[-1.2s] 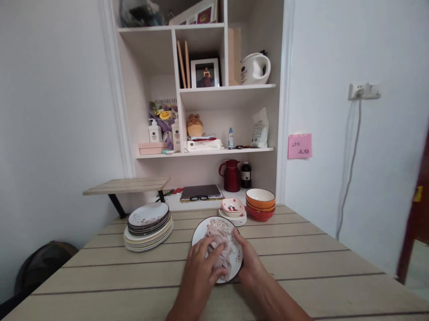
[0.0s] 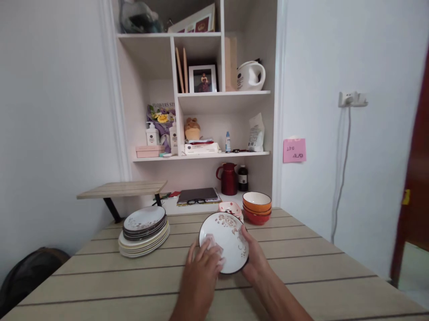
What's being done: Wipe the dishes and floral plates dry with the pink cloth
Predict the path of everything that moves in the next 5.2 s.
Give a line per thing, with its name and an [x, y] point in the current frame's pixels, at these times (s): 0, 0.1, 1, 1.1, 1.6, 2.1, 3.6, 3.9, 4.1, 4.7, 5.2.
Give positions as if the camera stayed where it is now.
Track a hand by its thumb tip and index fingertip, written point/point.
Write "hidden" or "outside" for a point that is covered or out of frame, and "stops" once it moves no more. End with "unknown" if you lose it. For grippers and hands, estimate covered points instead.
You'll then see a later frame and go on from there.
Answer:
white floral plate with dark rim: [224, 243] [222, 245] [221, 247] [220, 249] [204, 274] [224, 243] [219, 249] [221, 248] [215, 256] [219, 247] [212, 257]
pink cloth: [212, 250] [209, 252] [211, 250] [210, 254] [204, 249] [217, 252] [208, 248] [212, 250] [215, 256] [203, 242] [211, 252]
left hand: [217, 266]/[227, 255] [211, 264]/[222, 253] [209, 270]/[212, 247] [205, 269]/[212, 249] [197, 257]/[208, 243] [213, 262]/[220, 249] [205, 257]/[213, 245] [214, 266]/[220, 250] [218, 268]/[229, 256] [202, 256]/[211, 244] [210, 261]/[224, 249]
right hand: [238, 226]/[225, 228] [236, 227]/[223, 228] [233, 229]/[221, 229] [232, 230]/[221, 231] [214, 242]/[202, 247] [237, 227]/[226, 226] [233, 229]/[219, 229] [234, 229]/[222, 230] [228, 232]/[214, 238] [233, 229]/[219, 229] [225, 234]/[212, 241]

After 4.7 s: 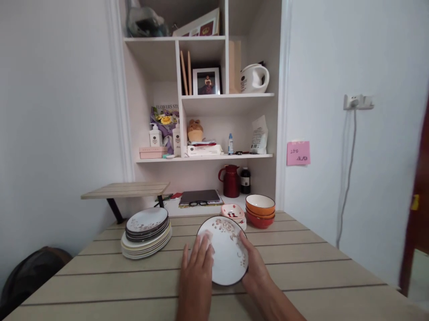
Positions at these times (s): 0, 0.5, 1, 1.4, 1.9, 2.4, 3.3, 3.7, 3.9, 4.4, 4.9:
white floral plate with dark rim: [223, 251] [215, 260] [224, 248] [212, 265] [221, 250] [225, 248] [228, 245] [217, 259] [217, 262] [203, 284] [220, 257]
pink cloth: [206, 245] [214, 255] [214, 251] [220, 257] [207, 248] [220, 256] [217, 257] [221, 264] [223, 274] [204, 250] [212, 253]
left hand: [205, 259]/[214, 247] [213, 265]/[228, 252] [213, 265]/[222, 249] [220, 270]/[233, 253] [207, 261]/[214, 242] [217, 273]/[230, 252] [207, 267]/[213, 248] [216, 272]/[230, 266] [224, 280]/[237, 266] [200, 254]/[206, 243] [211, 270]/[220, 253]
right hand: [237, 232]/[223, 232] [228, 237]/[215, 243] [238, 233]/[226, 232] [225, 240]/[213, 247] [237, 233]/[224, 233] [238, 232]/[226, 232] [242, 229]/[229, 230] [231, 235]/[216, 243] [229, 236]/[214, 246] [214, 247]/[202, 257] [234, 234]/[220, 239]

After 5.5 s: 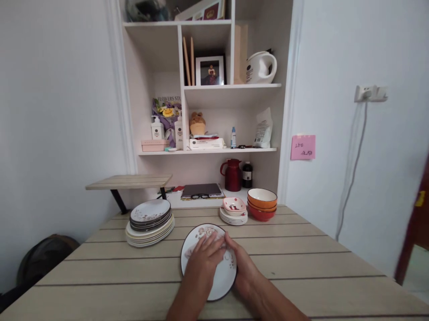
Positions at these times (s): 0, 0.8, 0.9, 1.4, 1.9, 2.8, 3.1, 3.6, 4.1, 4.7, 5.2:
white floral plate with dark rim: [208, 262] [219, 247] [216, 251] [224, 239] [223, 241] [218, 245] [214, 250] [208, 261] [225, 241] [217, 251] [215, 252]
pink cloth: [210, 246] [218, 251] [219, 251] [227, 243] [225, 255] [212, 250] [224, 254] [204, 241] [218, 250] [205, 243] [223, 255]
left hand: [218, 258]/[229, 250] [216, 268]/[231, 243] [218, 266]/[227, 239] [217, 252]/[218, 234] [214, 257]/[220, 241] [207, 259]/[213, 236] [217, 261]/[228, 247] [200, 245]/[202, 230] [211, 258]/[221, 241] [198, 251]/[204, 233] [212, 262]/[223, 243]
right hand: [223, 233]/[206, 241] [234, 228]/[221, 232] [231, 230]/[218, 234] [240, 226]/[228, 227] [235, 227]/[224, 227] [231, 229]/[221, 229] [228, 230]/[216, 236] [221, 233]/[206, 239] [240, 223]/[227, 224] [228, 230]/[217, 233] [224, 237]/[218, 239]

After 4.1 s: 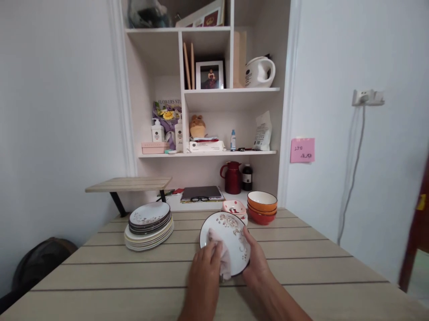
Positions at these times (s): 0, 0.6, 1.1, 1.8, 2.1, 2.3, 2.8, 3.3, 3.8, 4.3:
white floral plate with dark rim: [225, 244] [217, 255] [215, 256] [219, 251] [215, 256] [215, 256] [214, 255] [221, 250] [213, 259] [221, 251]
pink cloth: [219, 253] [205, 247] [223, 259] [228, 258] [218, 251] [207, 248] [222, 254] [211, 250] [211, 247] [214, 251]
left hand: [211, 262]/[221, 244] [197, 254]/[204, 236] [212, 266]/[223, 246] [213, 268]/[227, 248] [206, 262]/[215, 241] [200, 258]/[204, 237] [211, 262]/[222, 242] [202, 260]/[210, 240] [202, 257]/[209, 235] [207, 264]/[211, 238]
right hand: [240, 226]/[227, 227] [228, 233]/[217, 236] [224, 240]/[218, 242] [228, 238]/[221, 244] [224, 239]/[217, 243] [225, 239]/[216, 242] [224, 239]/[216, 242] [231, 235]/[222, 237] [223, 240]/[212, 242] [230, 236]/[222, 237]

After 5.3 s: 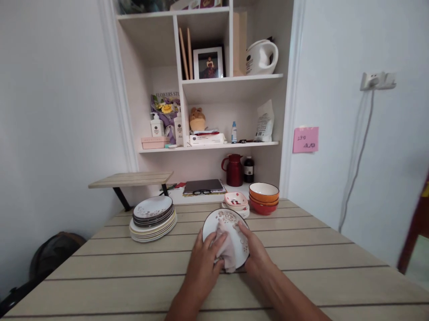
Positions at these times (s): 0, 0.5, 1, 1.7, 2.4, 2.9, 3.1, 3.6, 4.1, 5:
white floral plate with dark rim: [226, 240] [226, 238] [219, 248] [224, 240] [219, 246] [236, 229] [223, 240] [220, 243] [219, 245] [219, 246]
pink cloth: [225, 247] [217, 243] [217, 242] [210, 255] [223, 306] [223, 306] [223, 306] [223, 306] [208, 275] [213, 236]
left hand: [217, 262]/[226, 236] [209, 252]/[214, 229] [207, 248]/[213, 226] [198, 246]/[202, 240] [198, 244]/[196, 244] [208, 298]/[207, 267] [197, 319]/[203, 285] outside/[200, 279] [190, 292]/[202, 273] [206, 251]/[215, 237]
right hand: [235, 222]/[226, 226] [236, 221]/[226, 224] [226, 228]/[221, 227] [234, 222]/[226, 225] [228, 228]/[222, 231] [247, 220]/[241, 219] [236, 223]/[227, 225] [233, 224]/[223, 229] [230, 226]/[221, 230] [229, 226]/[218, 231]

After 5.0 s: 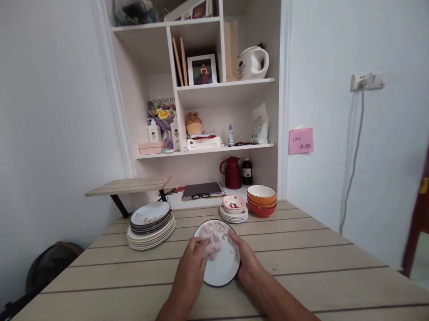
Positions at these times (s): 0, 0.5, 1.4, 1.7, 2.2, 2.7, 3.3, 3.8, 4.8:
white floral plate with dark rim: [217, 252] [215, 255] [210, 263] [212, 256] [219, 243] [211, 257] [220, 246] [216, 248] [208, 262]
pink cloth: [210, 243] [216, 243] [215, 249] [206, 239] [217, 248] [203, 239] [218, 252] [216, 252] [220, 258]
left hand: [204, 257]/[213, 243] [210, 257]/[218, 242] [226, 263]/[228, 246] [208, 248]/[212, 233] [216, 261]/[226, 244] [204, 248]/[208, 229] [233, 286]/[230, 248] [222, 270]/[236, 252] [221, 262]/[230, 253]
right hand: [226, 231]/[215, 237] [225, 231]/[214, 236] [221, 234]/[211, 240] [224, 230]/[211, 234] [234, 223]/[218, 226] [224, 232]/[209, 234] [233, 225]/[217, 229] [231, 226]/[214, 232] [221, 231]/[208, 241]

